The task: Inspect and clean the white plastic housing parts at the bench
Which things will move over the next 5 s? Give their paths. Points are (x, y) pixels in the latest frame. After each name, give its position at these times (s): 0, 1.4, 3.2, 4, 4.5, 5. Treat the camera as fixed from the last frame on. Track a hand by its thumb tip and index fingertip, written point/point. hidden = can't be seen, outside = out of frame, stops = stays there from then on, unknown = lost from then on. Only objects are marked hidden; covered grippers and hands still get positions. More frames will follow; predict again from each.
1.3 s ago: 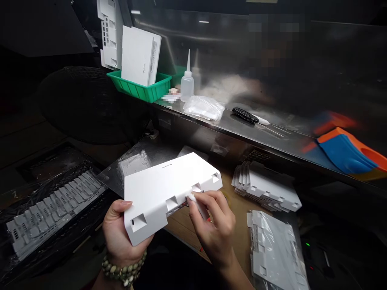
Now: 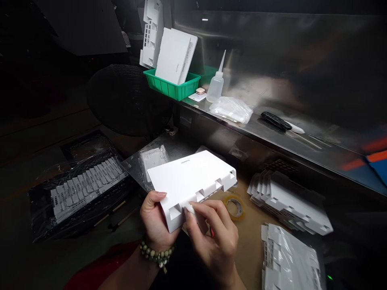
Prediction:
white plastic housing cover: (191, 182) (200, 186) (199, 197) (208, 198) (222, 202) (230, 206)
small white wiping cloth: (190, 209) (305, 239) (271, 211) (285, 214) (276, 214) (298, 226)
left hand: (165, 192)/(167, 169) (163, 182)/(178, 176) unknown
right hand: (194, 211)/(192, 207) (319, 237)/(310, 227) (271, 213)/(258, 201) (285, 212)/(279, 203) (286, 207)/(272, 197) (311, 226)/(288, 210)

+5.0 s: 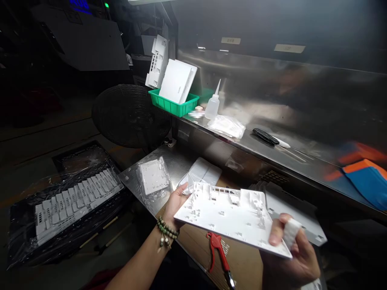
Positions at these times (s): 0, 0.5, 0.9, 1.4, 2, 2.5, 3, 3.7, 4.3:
white plastic housing cover: (230, 216) (213, 191) (213, 191) (199, 191) (195, 197) (196, 222) (197, 217) (206, 206) (197, 221)
small white wiping cloth: (291, 232) (228, 225) (198, 228) (268, 233) (249, 232) (267, 202) (255, 203) (223, 204) (233, 219)
left hand: (189, 185)/(199, 188) (202, 178)/(196, 163) (200, 176)/(199, 164) (179, 174)/(189, 171) (169, 176)/(180, 168) (167, 194)/(173, 180) (184, 205)/(181, 181) (208, 214)/(207, 193) (192, 211)/(187, 189)
right hand: (301, 231)/(281, 218) (230, 227)/(232, 212) (203, 231)/(197, 225) (259, 231)/(258, 227) (255, 236)/(252, 228) (269, 205)/(266, 200) (254, 203)/(257, 200) (222, 208)/(222, 202) (234, 213)/(235, 215)

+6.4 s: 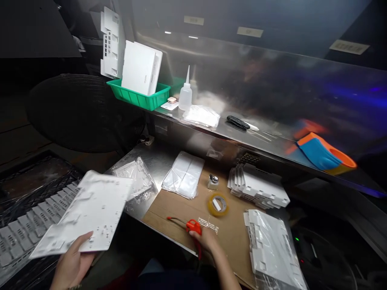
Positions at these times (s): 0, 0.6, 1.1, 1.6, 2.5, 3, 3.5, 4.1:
white plastic housing cover: (90, 212) (201, 229) (243, 235) (241, 236) (208, 217) (220, 209) (208, 214) (214, 213)
red air blow gun: (193, 228) (200, 227) (205, 226) stops
clear plastic bag: hidden hidden (186, 170) (187, 172) (186, 171) (187, 179) (183, 178) (181, 179)
left hand: (95, 232)/(89, 221) (192, 207)/(192, 210) (185, 191)/(184, 190) (186, 182)/(186, 181) (191, 184)/(192, 181) (202, 186)/(215, 180) (196, 189)/(210, 181) (190, 209)/(203, 189)
right hand: (189, 232)/(194, 235) (231, 239)/(222, 234) (267, 266)/(267, 261) (269, 263)/(265, 257) (226, 231)/(226, 228) (223, 232)/(226, 231) (214, 229)/(214, 228) (225, 218)/(225, 219)

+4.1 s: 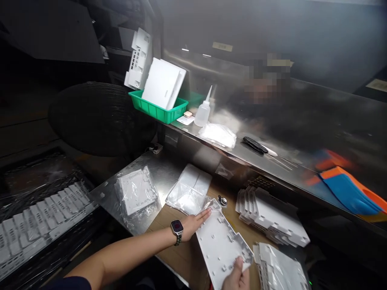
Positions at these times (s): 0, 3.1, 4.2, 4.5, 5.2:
white plastic housing cover: (223, 244) hidden (144, 196) stops
white plastic housing cover: hidden outside (258, 270) (261, 273) (256, 264)
clear plastic bag: (189, 199) hidden (146, 202) stops
right hand: (237, 255)/(234, 253) outside outside/(301, 281) outside/(297, 279) outside

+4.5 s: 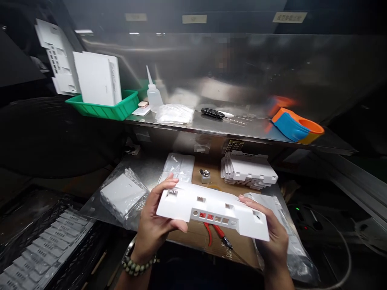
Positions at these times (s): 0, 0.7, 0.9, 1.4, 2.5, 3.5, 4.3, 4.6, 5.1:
white plastic housing cover: (212, 210) (218, 207) (225, 205) (205, 205) (207, 201) (202, 208) (200, 200) (207, 203) (198, 200)
left hand: (186, 227)/(173, 185) (154, 186)/(161, 171) (138, 180)/(150, 185) (167, 175)/(192, 180) (166, 192)/(176, 180) (157, 178)/(167, 174) (172, 189)/(174, 188) (182, 204)/(185, 201) (154, 186)/(167, 183)
right hand: (246, 217)/(246, 205) (255, 224)/(253, 210) (261, 221)/(257, 210) (255, 223)/(247, 210) (254, 220)/(249, 206) (249, 224)/(245, 209) (243, 217)/(238, 204) (246, 213)/(242, 202) (234, 222)/(229, 218)

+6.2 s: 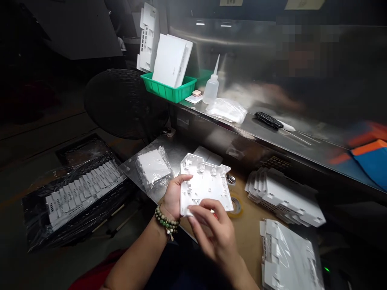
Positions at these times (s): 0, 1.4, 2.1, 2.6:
white plastic housing cover: (204, 187) (207, 183) (209, 179) (198, 180)
small white wiping cloth: (191, 211) (206, 213) (191, 211) (269, 212)
left hand: (193, 176)/(206, 172) (193, 174)/(204, 169) (192, 172)/(207, 163) (167, 171)/(184, 150)
right hand: (196, 220)/(191, 209) (211, 219)/(207, 213) (196, 217)/(193, 209) (271, 216)/(270, 210)

